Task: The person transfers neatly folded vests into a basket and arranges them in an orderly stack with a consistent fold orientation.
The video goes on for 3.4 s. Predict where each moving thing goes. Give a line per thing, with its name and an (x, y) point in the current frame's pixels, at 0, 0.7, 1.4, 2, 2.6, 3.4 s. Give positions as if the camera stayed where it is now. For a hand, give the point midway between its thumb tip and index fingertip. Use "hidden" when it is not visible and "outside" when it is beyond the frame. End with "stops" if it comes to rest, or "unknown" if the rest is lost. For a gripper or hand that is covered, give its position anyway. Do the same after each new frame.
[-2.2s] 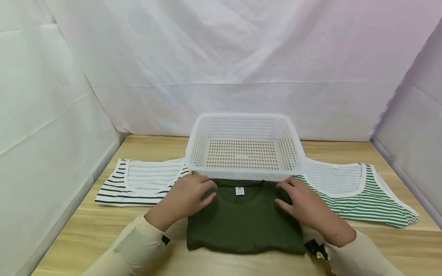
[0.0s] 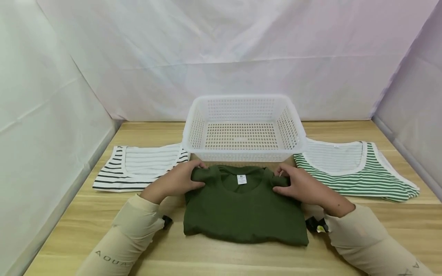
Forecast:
left hand: (205, 179) (204, 178) (203, 181) (204, 185) (204, 194) (204, 193)
right hand: (276, 185) (275, 189) (276, 193) (276, 190) (273, 192) (273, 195)

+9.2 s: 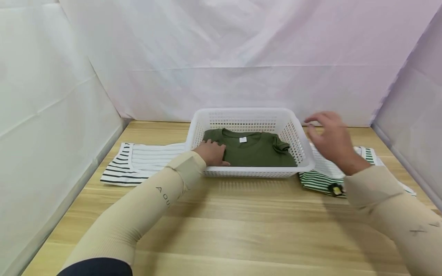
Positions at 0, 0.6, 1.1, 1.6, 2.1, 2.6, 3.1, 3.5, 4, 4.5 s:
green and white striped vest: (334, 173) (346, 175) (346, 188) (344, 207) (335, 228) (305, 231) (275, 225) (259, 226) (251, 225) (250, 226)
right hand: (307, 126) (332, 173) (333, 187) (331, 206) (321, 228) (290, 238) (260, 235) (244, 237) (235, 237) (241, 231)

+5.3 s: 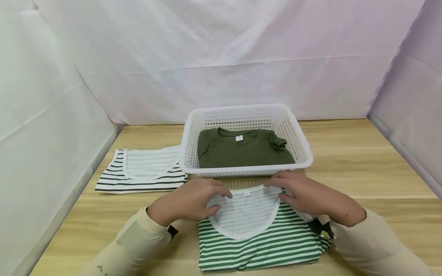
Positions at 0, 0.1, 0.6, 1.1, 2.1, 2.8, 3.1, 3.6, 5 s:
left hand: (225, 204) (223, 201) (215, 198) (213, 202) (220, 209) (217, 220) (214, 224) (215, 222) (216, 216)
right hand: (272, 193) (275, 190) (277, 189) (279, 194) (278, 198) (273, 200) (279, 198) (279, 210) (271, 210)

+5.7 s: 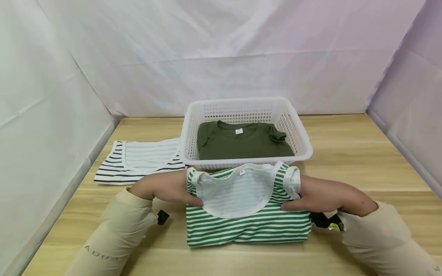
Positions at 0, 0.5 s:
green and white striped vest: (247, 205) (248, 171)
left hand: (212, 195) (204, 165)
right hand: (272, 190) (281, 164)

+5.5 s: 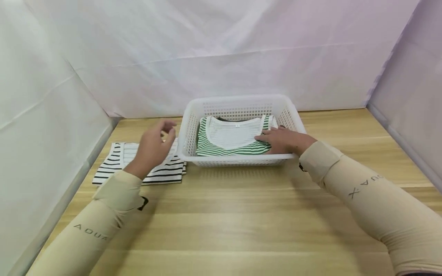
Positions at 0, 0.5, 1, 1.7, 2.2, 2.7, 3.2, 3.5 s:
white vest with black stripes: (143, 163) (141, 168) (141, 171) (145, 196) (154, 207) (171, 212) (191, 215) (202, 215)
left hand: (175, 128) (158, 161) (159, 170) (162, 197) (171, 209) (187, 210) (207, 210) (217, 211)

